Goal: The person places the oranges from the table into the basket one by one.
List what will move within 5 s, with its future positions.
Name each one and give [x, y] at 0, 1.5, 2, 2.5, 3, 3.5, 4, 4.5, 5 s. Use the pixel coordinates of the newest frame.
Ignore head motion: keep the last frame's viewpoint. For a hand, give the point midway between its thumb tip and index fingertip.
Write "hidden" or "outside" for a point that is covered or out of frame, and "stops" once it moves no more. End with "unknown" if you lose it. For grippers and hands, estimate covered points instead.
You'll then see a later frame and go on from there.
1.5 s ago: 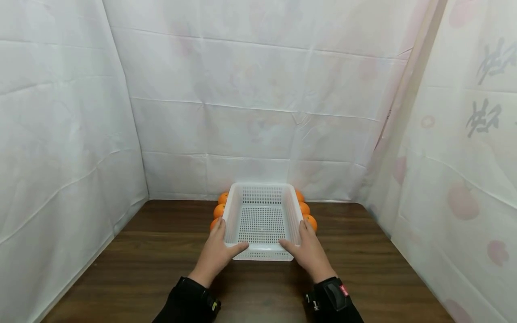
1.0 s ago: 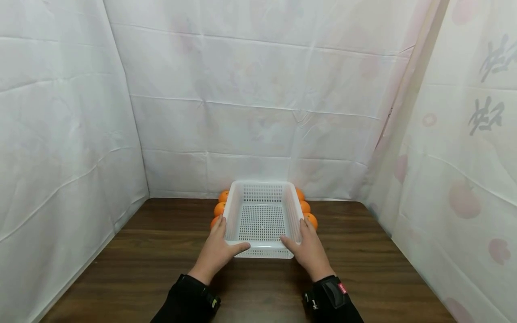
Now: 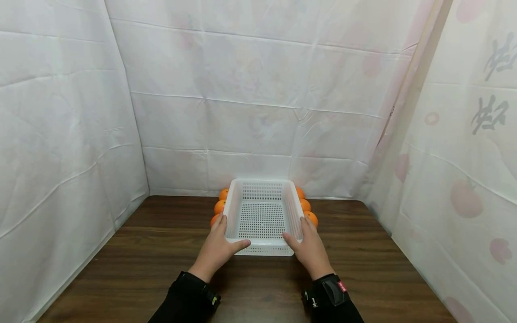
right hand: [294, 225] [299, 236] [302, 239] [303, 241] [304, 241] [304, 241] [304, 242] [304, 240] [309, 236]

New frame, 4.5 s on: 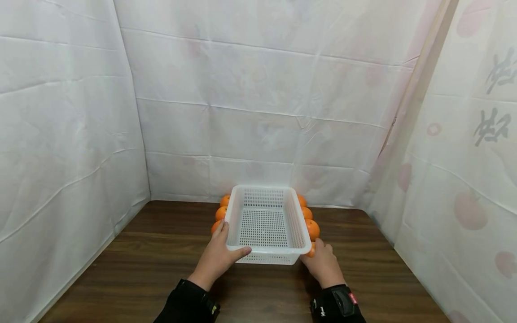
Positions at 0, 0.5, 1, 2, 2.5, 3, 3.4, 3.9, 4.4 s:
orange: [311, 250] [315, 246] [322, 241] [324, 200] [327, 194] [321, 194] [315, 196] [310, 198] [308, 200]
right hand: [306, 248] [311, 244] [324, 239] [326, 195] [329, 185] [320, 187] [315, 190] [309, 193] [305, 196]

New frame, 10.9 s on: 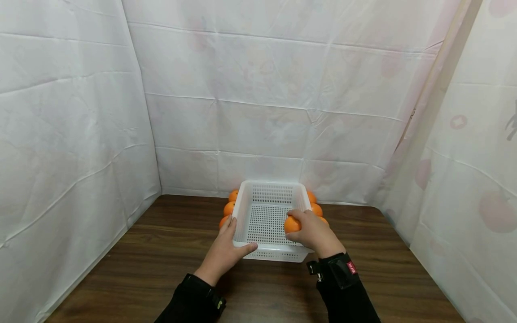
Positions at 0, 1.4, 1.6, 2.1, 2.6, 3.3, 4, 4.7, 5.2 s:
orange: [293, 225] [289, 228] [289, 229] [286, 231] [284, 233] [282, 237] [282, 238] [282, 237] [277, 236]
right hand: [287, 227] [282, 230] [281, 232] [278, 234] [277, 235] [276, 242] [277, 242] [278, 239] [279, 234]

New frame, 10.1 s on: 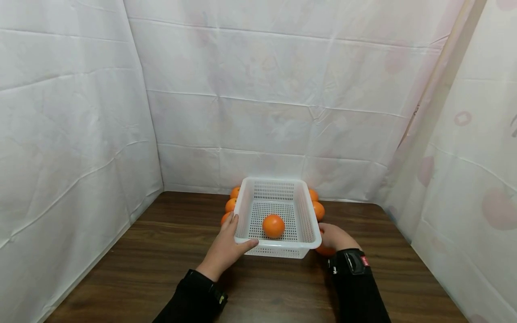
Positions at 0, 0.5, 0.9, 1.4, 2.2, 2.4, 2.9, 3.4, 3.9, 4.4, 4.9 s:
orange: [326, 244] [327, 239] [329, 230] [330, 222] [329, 208] [329, 207] [328, 202] [327, 198] [325, 197] [323, 197] [320, 198]
right hand: [312, 236] [316, 235] [324, 228] [325, 221] [324, 206] [323, 204] [323, 197] [326, 194] [321, 194] [320, 193] [317, 193]

